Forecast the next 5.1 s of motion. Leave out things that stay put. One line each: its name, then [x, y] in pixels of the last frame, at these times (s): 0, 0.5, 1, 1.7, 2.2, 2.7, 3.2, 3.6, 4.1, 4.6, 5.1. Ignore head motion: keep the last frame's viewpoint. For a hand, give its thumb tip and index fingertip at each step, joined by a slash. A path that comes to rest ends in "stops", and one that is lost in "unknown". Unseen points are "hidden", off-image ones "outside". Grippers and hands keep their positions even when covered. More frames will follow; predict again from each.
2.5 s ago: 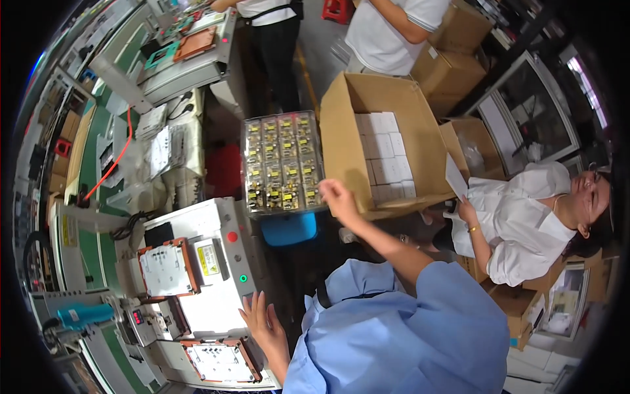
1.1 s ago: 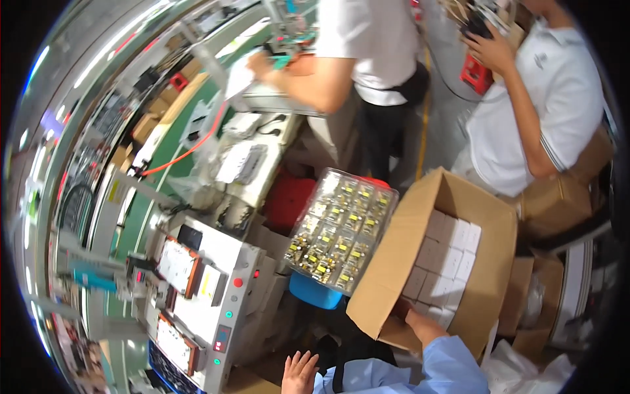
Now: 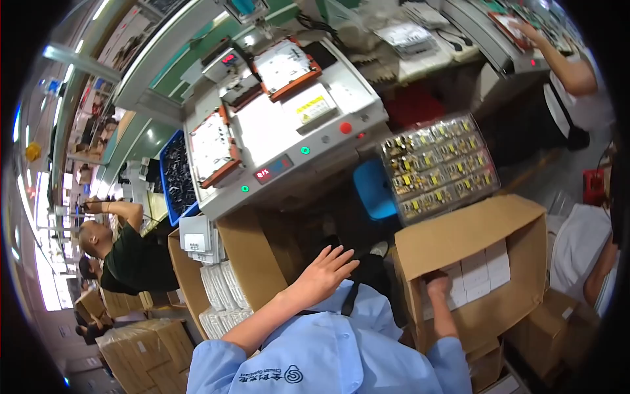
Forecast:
white cover plate: hidden [500, 248] [396, 107] [284, 153] [276, 155] [289, 149] [295, 158] [261, 179] [220, 182] [227, 185] [187, 180]
ribbed white lamp housing: [195, 234] [195, 234] [195, 234] [195, 234] [195, 234] [195, 234] [195, 234] [213, 234] [201, 230] [169, 261] [156, 227]
left hand: [346, 277]/[355, 261] [327, 238]/[334, 220] [247, 214]/[247, 198] [274, 182]/[283, 176] [272, 179]/[283, 180] [271, 177]/[283, 175] [203, 237]/[206, 237] [214, 245]/[212, 254] [203, 243]/[202, 245] [174, 277]/[174, 276] [162, 241]/[158, 242]
right hand: [428, 275]/[432, 269] [497, 259]/[501, 253] [398, 104]/[405, 108] [290, 149]/[294, 150] [287, 153]/[291, 147] [303, 150]/[306, 142] [299, 148]/[298, 149] [234, 166]/[243, 177] [202, 184]/[205, 180] [206, 182]/[206, 177] [154, 185]/[153, 182]

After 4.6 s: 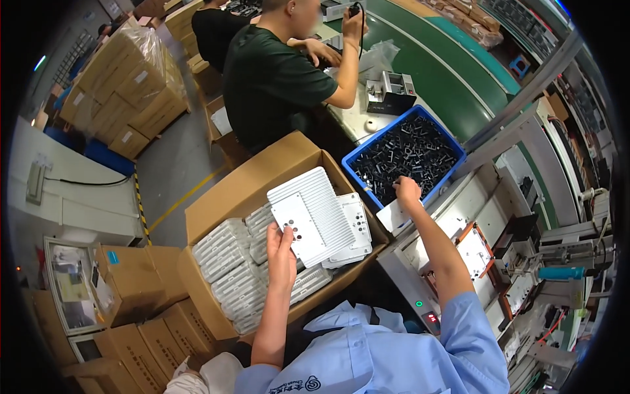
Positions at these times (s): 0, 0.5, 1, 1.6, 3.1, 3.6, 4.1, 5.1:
white cover plate: [396, 216] [438, 259] [435, 304] [440, 318] [470, 289] [441, 274] [421, 258] [371, 220]
ribbed white lamp housing: [310, 216] [365, 200] [456, 220] [458, 266] [483, 283] [461, 257] [486, 316] [387, 207]
small black clip: hidden [427, 177] [439, 249] [435, 247] hidden hidden hidden hidden
left hand: [288, 228]/[286, 219] [349, 221]/[338, 198] [428, 259]/[434, 224] [434, 257]/[438, 238] [458, 282]/[464, 259] [436, 270]/[440, 245] [459, 328]/[467, 321] [368, 219]/[375, 199]
right hand: [394, 185]/[399, 182] [424, 187]/[424, 177] [439, 248]/[449, 237] [473, 264]/[467, 265] [478, 291]/[490, 277] [436, 280]/[454, 260] [456, 329]/[464, 313] [488, 328]/[488, 329]

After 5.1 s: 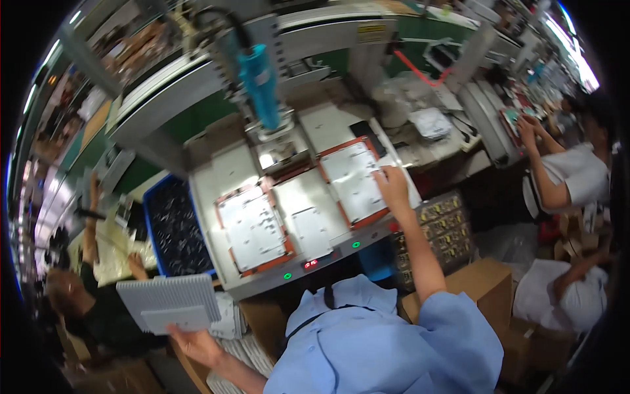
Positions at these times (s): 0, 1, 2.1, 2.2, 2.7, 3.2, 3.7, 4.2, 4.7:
white cover plate: [175, 319] [194, 272] [232, 256] [234, 259] [260, 262] [303, 214] hidden hidden hidden
ribbed white lamp housing: [169, 303] [193, 254] [239, 240] [239, 242] [273, 242] [314, 181] [384, 165] [367, 170] [362, 177]
ribbed white lamp housing: [356, 180] [356, 180] [374, 171] [406, 144] [434, 129] [436, 122] stops
left hand: [170, 325]/[163, 310] [182, 279]/[181, 261] [243, 258]/[230, 246] [245, 259]/[231, 247] [254, 260]/[244, 247] [305, 217]/[277, 208] [394, 228]/[378, 184] [383, 204]/[384, 175] [378, 212]/[376, 185]
right hand: [379, 174]/[385, 171] [396, 199]/[396, 189] [393, 168]/[402, 164] [429, 149]/[430, 148] [438, 129]/[444, 140] [387, 203]/[382, 188] [389, 195]/[390, 180] [385, 169]/[386, 163] [383, 166]/[384, 163]

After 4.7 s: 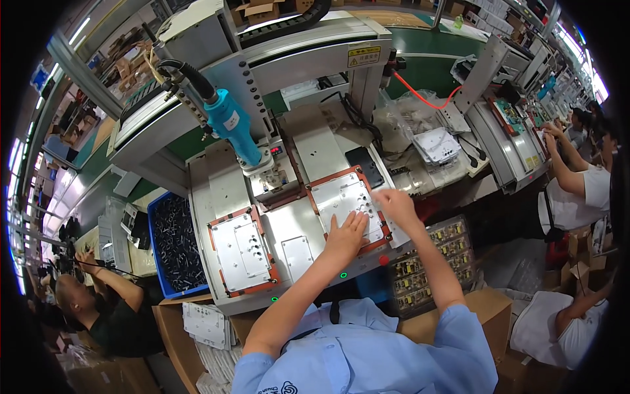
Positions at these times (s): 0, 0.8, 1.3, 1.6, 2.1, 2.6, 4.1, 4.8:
left hand: [366, 240]/[365, 214] [368, 255]/[361, 219] [373, 257]/[367, 225] [258, 288]/[249, 271] [229, 325]/[220, 315] [230, 313]/[222, 301] [231, 260]/[228, 254] [213, 255]/[215, 255]
right hand: [373, 194]/[375, 190] [385, 225]/[390, 219] [392, 235]/[392, 227] [337, 253]/[333, 246] [343, 273]/[344, 270] [354, 271]/[359, 274] [255, 202]/[265, 199] [241, 256]/[251, 235]

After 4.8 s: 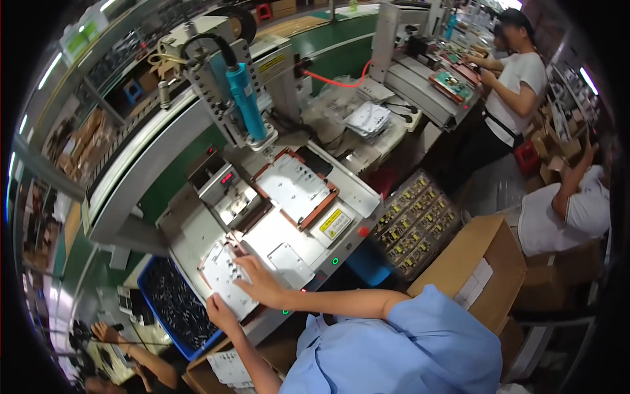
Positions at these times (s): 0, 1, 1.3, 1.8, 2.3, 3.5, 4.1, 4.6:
ribbed white lamp housing: [230, 279] [393, 106] [372, 106] [371, 117] stops
ribbed white lamp housing: [231, 367] [237, 354] [238, 363] [239, 362] [237, 364] outside [247, 347] [277, 313]
small black clip: hidden hidden hidden hidden hidden [173, 350] [222, 363] [248, 324]
left hand: [213, 296]/[215, 297] [227, 389]/[220, 388] [248, 374]/[242, 384] [244, 375]/[242, 381] [239, 382]/[240, 383] [202, 392]/[194, 372] [222, 339]/[249, 321] [254, 299]/[294, 290]
right hand: [237, 283]/[238, 260] [380, 135]/[382, 131] [375, 126]/[380, 113] [357, 148]/[355, 142] [227, 307]/[222, 305] [173, 345]/[172, 343] [226, 344]/[215, 358] [259, 309]/[244, 316]

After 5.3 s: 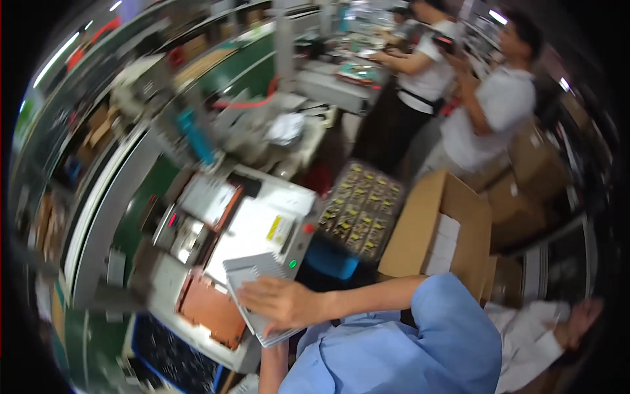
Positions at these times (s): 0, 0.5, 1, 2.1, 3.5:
white cover plate: [254, 305] [327, 251] [412, 222] hidden hidden
ribbed white lamp housing: [260, 294] [347, 230] [435, 210] [385, 250] [377, 265]
left hand: [265, 294]/[268, 270] [328, 223]/[329, 212] [426, 228]/[421, 210] [378, 248]/[367, 237] [366, 257]/[357, 252]
right hand: [267, 333]/[244, 299] [369, 267]/[379, 234] [424, 241]/[435, 220] [402, 266]/[403, 265] [407, 303]/[402, 297]

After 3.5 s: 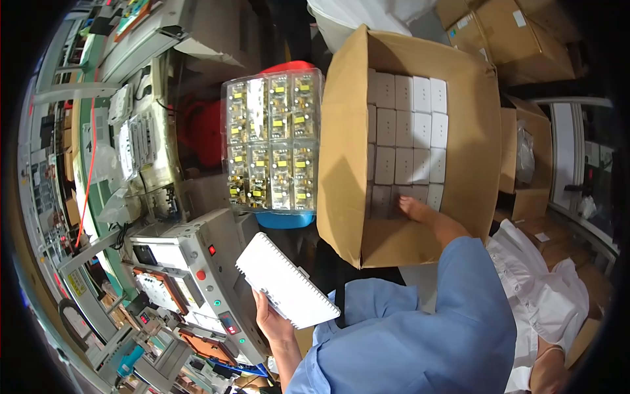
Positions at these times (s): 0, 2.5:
ribbed white lamp housing: [285, 282] [276, 298]
left hand: [259, 294]/[256, 276] [256, 319]/[248, 298]
right hand: [400, 209]/[391, 203] [394, 161]/[390, 159]

